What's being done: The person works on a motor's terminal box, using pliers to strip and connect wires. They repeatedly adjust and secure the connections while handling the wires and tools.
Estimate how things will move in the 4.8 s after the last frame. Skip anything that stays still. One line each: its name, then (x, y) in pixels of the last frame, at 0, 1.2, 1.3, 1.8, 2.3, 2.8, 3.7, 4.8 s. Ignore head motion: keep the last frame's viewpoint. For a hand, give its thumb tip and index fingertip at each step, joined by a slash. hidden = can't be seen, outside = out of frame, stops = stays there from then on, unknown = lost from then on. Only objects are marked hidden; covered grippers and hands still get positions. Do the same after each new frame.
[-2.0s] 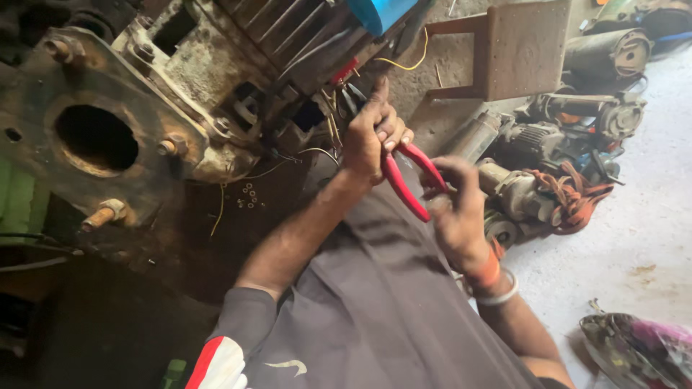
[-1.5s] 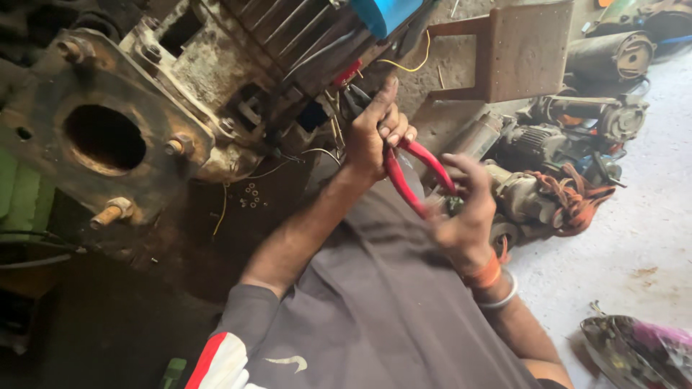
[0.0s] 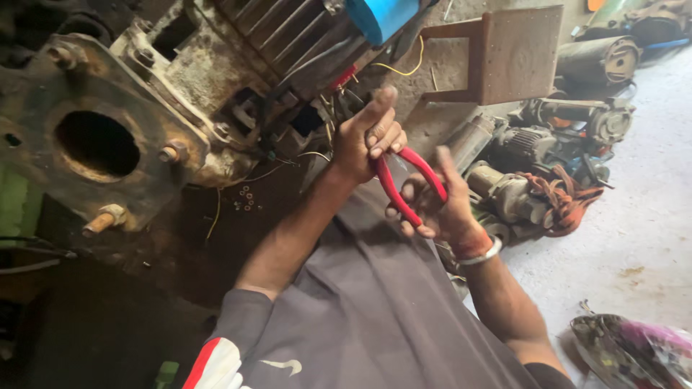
red-handled pliers: (389, 153) (386, 152) (386, 146) (387, 151) (384, 146) (386, 144) (386, 131) (380, 133)
bunch of motor lead wires: (329, 126) (329, 126) (329, 126) (329, 126) (329, 126) (329, 126) (329, 126) (325, 105)
left hand: (381, 93)/(366, 128) (377, 80)/(367, 121) (381, 79)/(370, 115) (387, 89)/(366, 120) (378, 93)/(371, 126) (392, 102)/(368, 131) (349, 145)/(340, 124) (337, 121)/(346, 106)
right hand: (439, 154)/(412, 171) (461, 151)/(411, 160) (406, 205)/(439, 169) (413, 187)/(411, 165) (405, 208)/(393, 178) (402, 192)/(420, 135) (403, 173)/(400, 150) (394, 183)/(390, 149)

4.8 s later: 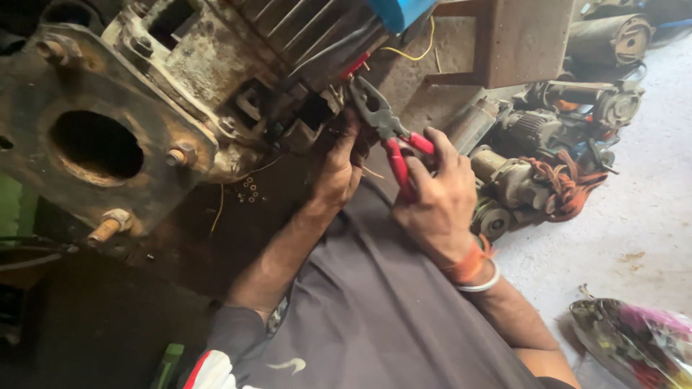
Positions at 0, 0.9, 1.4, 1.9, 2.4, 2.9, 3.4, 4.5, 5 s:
bunch of motor lead wires: (339, 108) (335, 103) (336, 103) (336, 106) (336, 98) (339, 95) (333, 90) stops
left hand: (348, 120)/(357, 104) (343, 129)/(362, 112) (357, 118)/(368, 101) (357, 116)/(380, 105) (360, 121)/(372, 104) (361, 119)/(370, 103) (361, 120)/(371, 103) (354, 112)/(365, 86) (359, 119)/(365, 93)
right hand: (409, 186)/(405, 153) (400, 195)/(393, 149) (414, 191)/(397, 133) (408, 190)/(415, 119) (412, 191)/(418, 117) (412, 191)/(415, 115) (415, 193)/(415, 126) (411, 188)/(431, 118) (419, 192)/(406, 128)

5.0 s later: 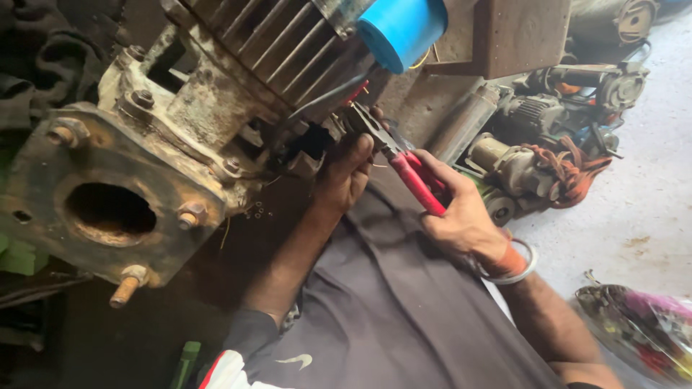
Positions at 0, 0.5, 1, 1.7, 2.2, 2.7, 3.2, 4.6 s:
red-handled pliers: (396, 157) (398, 154) (422, 178) (403, 178) (397, 176) (438, 234) (366, 277) (315, 294)
black switch with yellow lead: (226, 231) (226, 231) (226, 231) (226, 231) (226, 231) (226, 231) (226, 231) (204, 240)
loose grey wire: (274, 182) (274, 182) (274, 182) (274, 182) (274, 182) (274, 182) (274, 182) (268, 209)
bunch of motor lead wires: (339, 125) (338, 123) (340, 126) (344, 129) (345, 129) (360, 159) (383, 175) (391, 211)
left hand: (362, 142)/(366, 113) (363, 141)/(365, 111) (356, 134)/(365, 107) (364, 142)/(370, 112) (375, 139)/(374, 114) (359, 211)/(366, 208) (368, 257)/(375, 256) (198, 216)/(180, 222)
right hand: (424, 213)/(410, 150) (425, 213)/(398, 154) (410, 209)/(430, 144) (416, 221)/(403, 155) (412, 233)/(386, 170) (471, 224)/(438, 188) (370, 222)/(334, 215) (430, 86)/(430, 76)

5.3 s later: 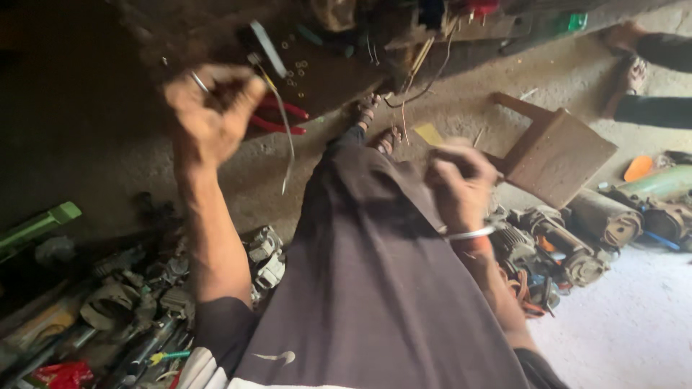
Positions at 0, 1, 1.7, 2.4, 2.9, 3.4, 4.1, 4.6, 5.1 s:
short yellow wire: (429, 136) (492, 144) (479, 177) (474, 173) (434, 179) (445, 150) (465, 145) (347, 101) (340, 113)
black switch with yellow lead: (227, 92) (463, 196) (428, 216) (420, 216) (406, 223) (429, 202) (441, 183) (366, 124) (296, 69)
loose grey wire: (285, 124) hidden (321, 277) (329, 269) (315, 284) hidden hidden (259, 273) (293, 205)
left hand: (265, 83)/(251, 75) (416, 215)/(418, 196) (403, 216)/(405, 193) (395, 208)/(396, 190) (385, 233)/(382, 212) (408, 211)/(407, 193) (386, 202)/(386, 188) (266, 171)/(266, 160) (234, 137)/(247, 117)
right hand: (437, 158)/(437, 150) (522, 195)/(448, 184) (426, 221)/(419, 186) (433, 233)/(416, 190) (417, 226)/(396, 204) (463, 220)/(419, 183) (474, 192)/(435, 175) (343, 116)/(331, 126) unknown

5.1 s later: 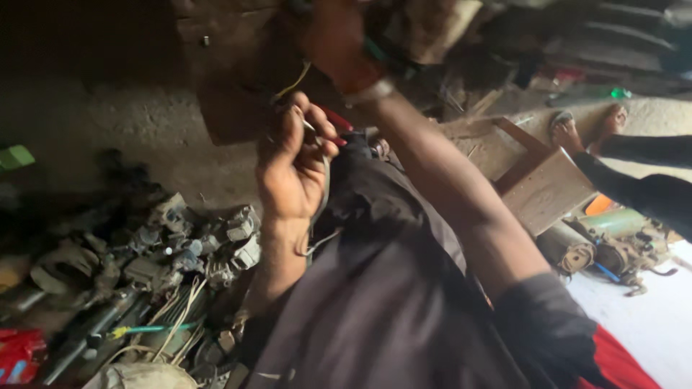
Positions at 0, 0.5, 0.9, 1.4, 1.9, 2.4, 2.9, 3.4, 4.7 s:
short yellow wire: (401, 119) (404, 137) (460, 132) (470, 139) (559, 166) (576, 199) (509, 199) (484, 119) (456, 126)
black switch with yellow lead: (365, 83) (310, 21) stops
loose grey wire: (322, 200) (325, 233) (372, 241) (426, 251) (496, 169) (450, 183) (414, 195) (386, 204) (363, 168)
bunch of motor lead wires: (454, 100) (454, 100) (454, 100) (454, 100) (454, 100) (454, 100) (454, 100) (471, 98) (434, 92)
left hand: (287, 118)/(302, 101) (367, 166)/(359, 142) (323, 89)/(322, 89) (442, 150)/(443, 123) (476, 113)/(477, 93) (472, 197)/(490, 197) (475, 209)/(476, 203) (490, 140)/(487, 110) (437, 114)/(429, 109)

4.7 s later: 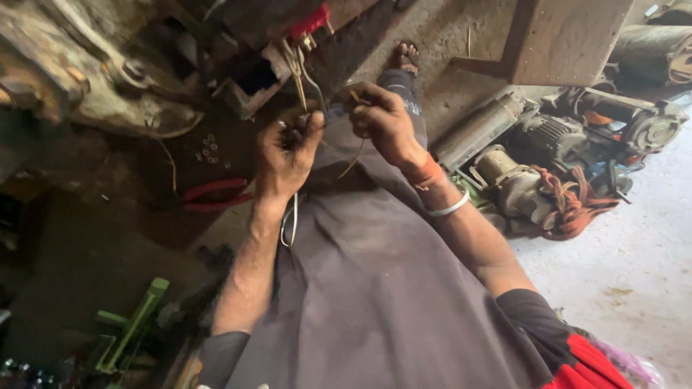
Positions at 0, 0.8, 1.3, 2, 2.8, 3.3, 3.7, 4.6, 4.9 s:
short yellow wire: (356, 98) (359, 89) (342, 130) (343, 84) hidden hidden hidden (363, 61) (338, 68)
loose grey wire: (292, 221) (292, 236) (292, 232) (279, 221) (292, 205) (310, 204) (321, 206) (342, 207) (343, 197)
bunch of motor lead wires: (306, 92) (317, 99) (317, 100) (306, 98) (326, 96) (307, 84) (324, 105) (321, 103) (319, 94)
left hand: (318, 117)/(313, 112) (307, 138)/(302, 139) (325, 137)/(324, 138) (301, 124)/(300, 128) (306, 115)/(321, 91) (316, 100)/(317, 97) (318, 94)/(315, 115) (312, 86)/(318, 79) (304, 79)/(306, 93)
right hand: (359, 106)/(346, 95) (338, 97)/(337, 107) (325, 144)/(331, 145) (318, 117)/(311, 92) (353, 116)/(348, 102) (342, 76)/(338, 64) (339, 78)/(336, 61) (344, 53)/(352, 42) (331, 72)/(333, 55)

